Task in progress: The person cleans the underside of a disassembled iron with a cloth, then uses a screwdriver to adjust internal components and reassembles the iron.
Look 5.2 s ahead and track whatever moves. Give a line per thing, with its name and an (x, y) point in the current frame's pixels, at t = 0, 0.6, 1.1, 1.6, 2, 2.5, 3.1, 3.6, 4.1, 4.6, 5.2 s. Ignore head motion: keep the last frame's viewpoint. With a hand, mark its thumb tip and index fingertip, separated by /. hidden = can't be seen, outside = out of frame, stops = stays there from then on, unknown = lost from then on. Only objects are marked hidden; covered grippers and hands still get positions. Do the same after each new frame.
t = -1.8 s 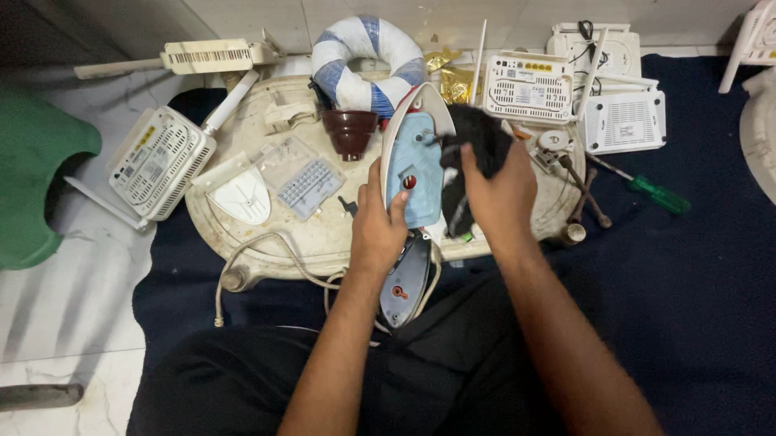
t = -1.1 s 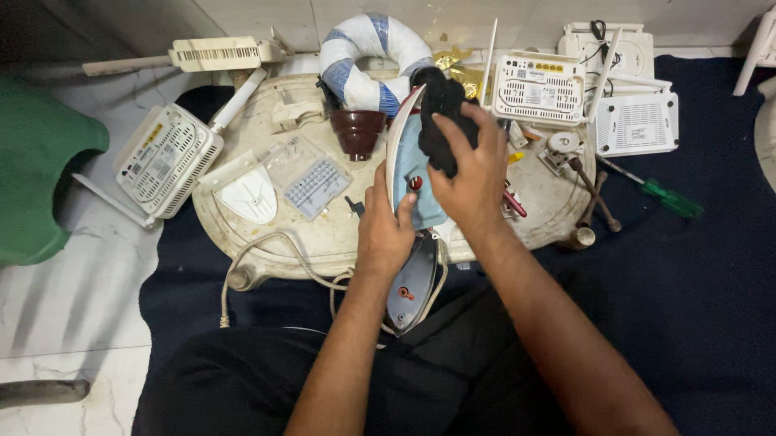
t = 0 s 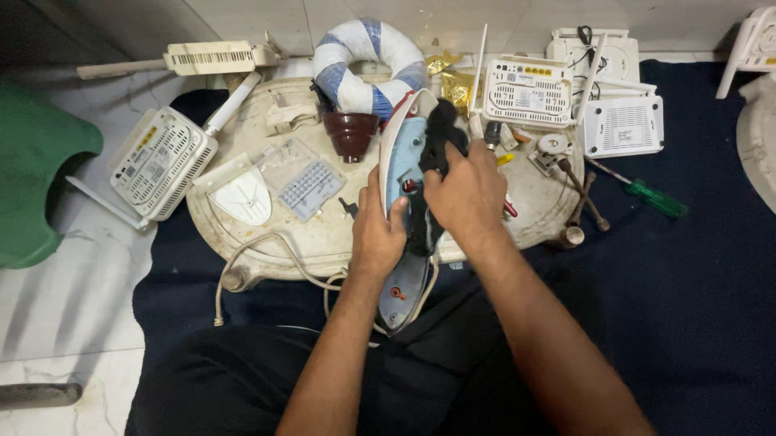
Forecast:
white and red iron housing with light blue inside: (406, 166) (411, 167) (399, 166) (396, 165) (391, 167) (396, 163) (401, 159) (415, 147) (395, 157) (401, 155) (412, 132)
black cloth: (434, 157) (449, 193) (433, 165) (428, 151) (420, 153) (423, 160) (429, 177) (454, 171) (442, 208) (453, 243) (437, 179)
left hand: (402, 198)/(377, 162) (400, 203)/(374, 164) (396, 199)/(369, 167) (393, 198)/(371, 164) (393, 198)/(366, 168) (392, 195)/(372, 162) (390, 195)/(370, 164) (385, 214)/(376, 165) (374, 192)/(359, 166) (379, 197)/(367, 167) (400, 231)/(404, 211)
right hand: (434, 175)/(447, 149) (453, 195)/(469, 195) (439, 154)/(438, 109) (423, 180)/(425, 117) (421, 173)/(424, 123) (418, 166)/(436, 149) (439, 185)/(446, 179) (444, 195)/(451, 166) (423, 239)/(437, 208) (468, 225)/(480, 220) (379, 225)/(396, 160)

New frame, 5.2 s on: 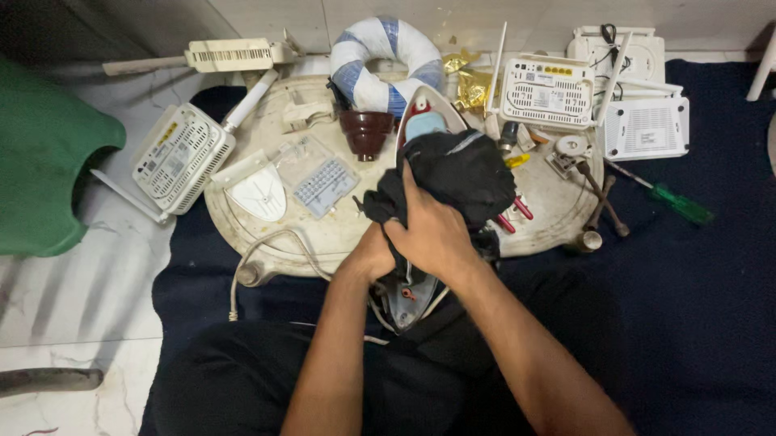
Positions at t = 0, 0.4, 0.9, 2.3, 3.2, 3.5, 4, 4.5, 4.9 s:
white and red iron housing with light blue inside: (427, 131) (434, 141) (412, 163) (406, 166) (421, 163) (438, 172) (432, 166) stops
black cloth: (451, 179) (458, 192) (461, 218) (449, 223) (438, 225) (444, 226) (440, 228) (443, 218) (441, 218)
left hand: (412, 230)/(417, 210) (418, 253)/(428, 217) (403, 192)/(385, 166) (406, 197)/(394, 189) (413, 201)/(399, 180) (420, 208)/(406, 177) (416, 205)/(405, 175) stops
right hand: (392, 224)/(411, 160) (419, 236)/(414, 199) (482, 225)/(481, 211) (442, 241)/(455, 204) (429, 247)/(443, 193) (427, 250)/(440, 202) (436, 245)/(446, 201) (431, 233)/(448, 182) (433, 239)/(430, 193)

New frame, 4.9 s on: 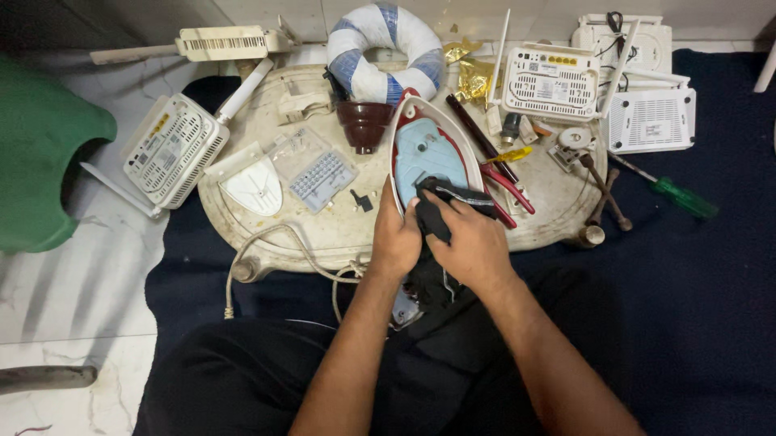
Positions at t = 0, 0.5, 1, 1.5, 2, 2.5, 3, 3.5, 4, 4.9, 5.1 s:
white and red iron housing with light blue inside: (430, 157) (430, 159) (424, 158) (435, 156) (437, 159) (427, 157) (440, 149) (455, 151) (450, 146) (437, 148) (446, 145)
black cloth: (439, 213) (442, 211) (439, 212) (443, 206) (440, 212) (446, 213) (432, 200) (440, 194) (437, 191) stops
left hand: (415, 201)/(403, 163) (414, 201)/(398, 165) (408, 198)/(392, 161) (410, 201)/(399, 160) (412, 202)/(400, 160) (413, 198)/(390, 155) (412, 214)/(397, 154) (408, 220)/(410, 157) (402, 218)/(403, 155) (396, 211)/(394, 150) (402, 218)/(401, 153)
right hand: (431, 235)/(428, 188) (424, 232)/(443, 176) (429, 235)/(430, 189) (422, 234)/(433, 179) (424, 244)/(437, 185) (447, 218)/(456, 176) (424, 218)/(430, 164) (427, 225)/(461, 164) (423, 223)/(455, 161) (428, 220)/(458, 161) (427, 217)/(459, 158)

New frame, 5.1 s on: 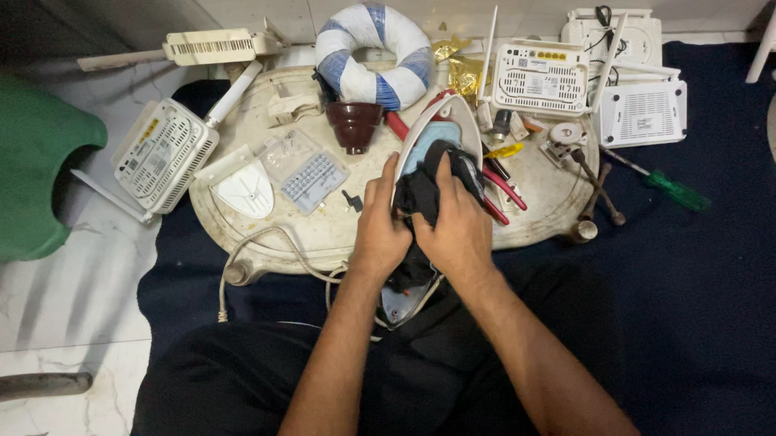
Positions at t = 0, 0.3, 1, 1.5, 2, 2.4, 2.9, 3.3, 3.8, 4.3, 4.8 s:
white and red iron housing with light blue inside: (435, 144) (435, 144) (434, 146) (430, 150) (426, 148) (421, 154) (413, 153) (414, 150) (413, 151) (411, 153) (415, 157)
left hand: (393, 218)/(391, 154) (401, 218)/(392, 155) (393, 222)/(391, 156) (391, 225)/(387, 158) (396, 213)/(388, 161) (399, 220)/(386, 166) (393, 197)/(382, 149) (393, 197)/(380, 153) (394, 199)/(379, 152) (395, 207)/(377, 154) (390, 201)/(376, 153)
right hand: (419, 217)/(448, 157) (416, 218)/(451, 158) (417, 223)/(445, 159) (416, 229)/(447, 168) (425, 207)/(451, 138) (430, 212)/(432, 152) (420, 212)/(428, 151) (415, 219)/(423, 149) (422, 212)/(432, 144) (409, 219)/(414, 146) (415, 218)/(445, 143)

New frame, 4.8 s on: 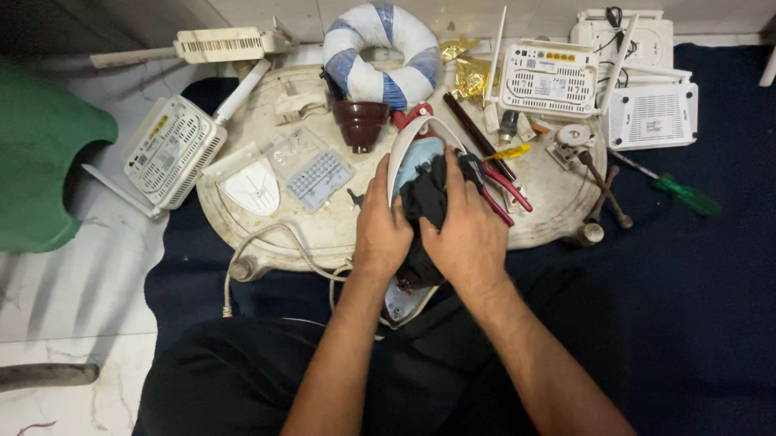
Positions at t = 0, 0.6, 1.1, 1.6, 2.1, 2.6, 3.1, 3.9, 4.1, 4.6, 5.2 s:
white and red iron housing with light blue inside: (423, 155) (419, 160) (422, 151) (423, 164) (416, 169) (436, 154) (410, 154) (432, 158) (427, 158) (424, 160) (421, 158)
black cloth: (428, 197) (429, 208) (420, 193) (441, 207) (476, 208) (429, 192) (434, 207) (427, 207) stops
left hand: (397, 200)/(384, 150) (392, 201)/(379, 150) (412, 211)/(383, 154) (404, 195)/(386, 154) (397, 190)/(377, 151) (406, 206)/(390, 159) (392, 195)/(373, 164) (409, 201)/(391, 161) (405, 190)/(389, 162) (399, 191)/(384, 166) (396, 192)/(381, 165)
right hand: (422, 217)/(454, 141) (435, 218)/(441, 177) (415, 213)/(410, 162) (448, 219)/(460, 193) (496, 201)/(526, 173) (416, 214)/(430, 185) (439, 217)/(448, 196) (423, 219)/(425, 191) (426, 220)/(418, 189) (431, 221)/(429, 190) (425, 221)/(425, 188)

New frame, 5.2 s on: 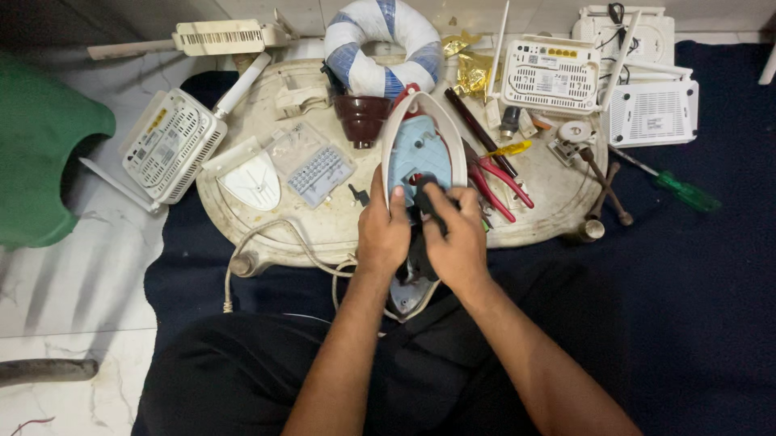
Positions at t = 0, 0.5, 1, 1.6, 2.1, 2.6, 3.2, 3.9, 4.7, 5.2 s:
white and red iron housing with light blue inside: (423, 156) (433, 156) (439, 155) (429, 155) (439, 152) (438, 153) (429, 149) (433, 153) (406, 146) (418, 147)
black cloth: (428, 210) (437, 205) (435, 195) (435, 202) (433, 192) (429, 206) (432, 202) (428, 210) (425, 214) (422, 221)
left hand: (399, 190)/(383, 163) (407, 189)/(390, 163) (416, 191)/(397, 166) (406, 187)/(387, 163) (414, 190)/(398, 163) (413, 190)/(394, 158) (407, 186)/(386, 160) (408, 191)/(391, 162) (390, 182)/(374, 153) (397, 185)/(383, 152)
right hand: (427, 220)/(427, 187) (440, 223)/(437, 188) (432, 209)/(432, 176) (439, 218)/(433, 186) (432, 208)/(439, 171) (423, 226)/(431, 189) (430, 221)/(435, 183) (430, 229)/(426, 192) (431, 224)/(429, 184) (428, 226)/(420, 194)

